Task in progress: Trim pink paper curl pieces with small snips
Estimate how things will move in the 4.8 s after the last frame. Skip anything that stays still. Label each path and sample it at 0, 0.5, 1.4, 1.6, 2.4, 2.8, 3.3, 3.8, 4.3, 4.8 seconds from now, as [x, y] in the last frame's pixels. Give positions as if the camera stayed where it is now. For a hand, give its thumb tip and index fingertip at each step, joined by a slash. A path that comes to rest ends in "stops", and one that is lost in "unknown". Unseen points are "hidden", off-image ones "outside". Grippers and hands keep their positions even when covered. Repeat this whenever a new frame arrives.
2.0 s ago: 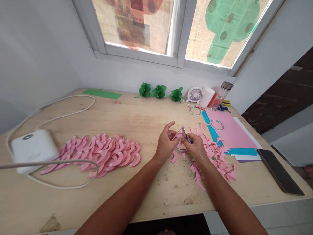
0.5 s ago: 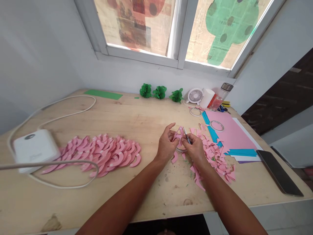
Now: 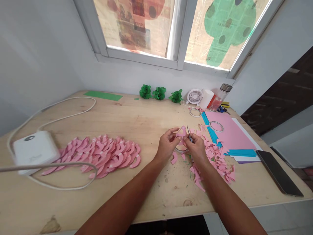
small metal snips: [190, 136] [190, 136] [193, 133] [194, 133] [195, 132] [195, 133] [193, 133] [190, 134] [190, 135] [188, 136]
pink paper curl piece: [181, 135] [182, 138] [183, 144] [181, 138] hidden hidden hidden hidden hidden hidden
left hand: [183, 138]/[179, 129] [182, 139]/[178, 129] [183, 141]/[182, 134] [180, 137]/[180, 130] [103, 154]/[107, 147] [113, 149]/[115, 144] [169, 155]/[176, 150] [161, 145]/[166, 139] [162, 147]/[165, 147] [166, 148]/[166, 149]

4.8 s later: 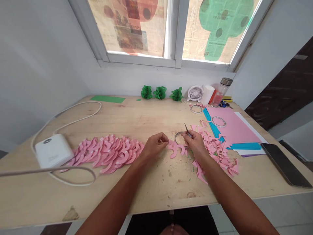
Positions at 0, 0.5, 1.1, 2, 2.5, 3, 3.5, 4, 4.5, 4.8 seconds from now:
small metal snips: [188, 131] [181, 138] [185, 136] [183, 136] [180, 139] [177, 141] [175, 143] stops
pink paper curl piece: [174, 148] [174, 150] [174, 145] [172, 144] [169, 148] [167, 146] stops
left hand: [167, 144]/[168, 144] [170, 141]/[169, 141] [177, 145]/[174, 137] [173, 140]/[174, 138] [172, 139]/[172, 142] [170, 137]/[167, 138] [169, 138]/[167, 140] [168, 139]/[169, 140] [169, 139]/[169, 142] [169, 141]/[170, 142]
right hand: [183, 134]/[182, 137] [176, 143]/[177, 146] [177, 139]/[180, 141] [175, 139]/[179, 142] [174, 142]/[176, 145] [173, 144]/[174, 145] [174, 147]/[177, 149] stops

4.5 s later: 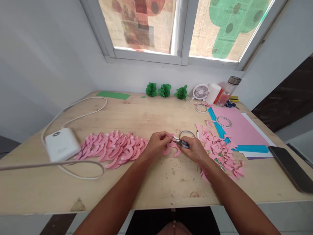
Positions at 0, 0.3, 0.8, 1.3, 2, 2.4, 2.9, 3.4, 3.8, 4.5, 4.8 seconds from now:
small metal snips: [180, 142] [180, 143] [180, 144] [180, 146] [180, 146] [180, 145] [180, 144] [186, 136] stops
left hand: [174, 138]/[174, 141] [174, 140]/[175, 141] [174, 140]/[175, 143] [173, 143]/[175, 144] [171, 143]/[174, 144] [171, 142]/[174, 143] [171, 137]/[171, 139] [177, 138]/[174, 141] [179, 139]/[177, 142] [177, 136]/[178, 143] [182, 144]/[181, 140]
right hand: [179, 147]/[182, 149] [179, 146]/[182, 150] [178, 148]/[181, 150] [179, 148]/[180, 150] [180, 149]/[181, 150] [179, 148]/[182, 149] [180, 147]/[183, 149] [179, 140]/[179, 141] [179, 141]/[181, 143] stops

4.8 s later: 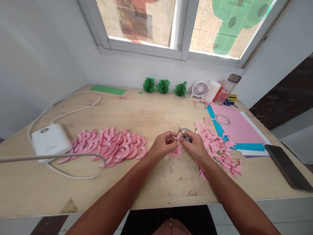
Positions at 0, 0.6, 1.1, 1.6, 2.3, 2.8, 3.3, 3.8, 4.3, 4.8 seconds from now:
small metal snips: [185, 135] [183, 136] [183, 137] [182, 139] [187, 136] [182, 139] [179, 141] [179, 143] [177, 144] [177, 146]
pink paper curl piece: [177, 147] [173, 143] [174, 139] [175, 142] [177, 141] [176, 139] [176, 140] [176, 141] [172, 145] [174, 144]
left hand: [181, 143]/[180, 139] [174, 136]/[176, 132] [175, 133]/[170, 124] [178, 138]/[173, 132] [175, 138]/[180, 139] [175, 137]/[178, 131] [177, 140]/[178, 135] [173, 143]/[177, 138] [173, 138]/[176, 141] [173, 141]/[174, 143]
right hand: [180, 139]/[181, 141] [183, 140]/[180, 134] [184, 140]/[181, 135] [181, 142]/[176, 137] [185, 137]/[180, 137] [183, 141]/[180, 142] [182, 144]/[181, 146] [180, 145]/[180, 145] [181, 146]/[180, 145] [180, 148]/[178, 144]

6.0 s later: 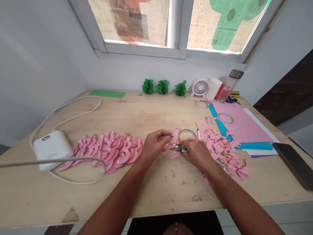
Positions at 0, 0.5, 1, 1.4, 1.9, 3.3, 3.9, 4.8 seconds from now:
small metal snips: [179, 148] [191, 137] [187, 139] [186, 139] [186, 139] [185, 140] stops
left hand: [172, 137]/[173, 136] [172, 137]/[171, 137] [176, 140]/[177, 141] [178, 140]/[179, 141] [177, 140]/[178, 141] [172, 142]/[175, 134] stops
right hand: [182, 150]/[184, 151] [185, 139]/[186, 144] [181, 142]/[178, 141] [181, 143]/[180, 143] [180, 142]/[179, 142] [179, 143]/[178, 145] [178, 143]/[178, 146] [177, 142]/[180, 148]

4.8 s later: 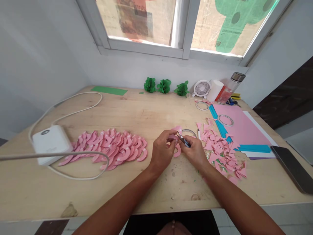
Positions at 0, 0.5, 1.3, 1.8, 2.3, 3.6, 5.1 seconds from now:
pink paper curl piece: [177, 142] [177, 141] [178, 141] [178, 142] [178, 142] [178, 145] [179, 149]
left hand: [174, 142]/[178, 134] [172, 141]/[177, 133] [173, 141]/[177, 131] [169, 131]/[168, 126] [179, 139]/[172, 128] [178, 139]/[179, 137] [179, 139]/[179, 138]
right hand: [178, 142]/[180, 148] [178, 140]/[179, 148] [179, 141]/[179, 143] [182, 140]/[184, 143] [180, 142]/[182, 144] [181, 139]/[183, 143] [182, 139]/[182, 137]

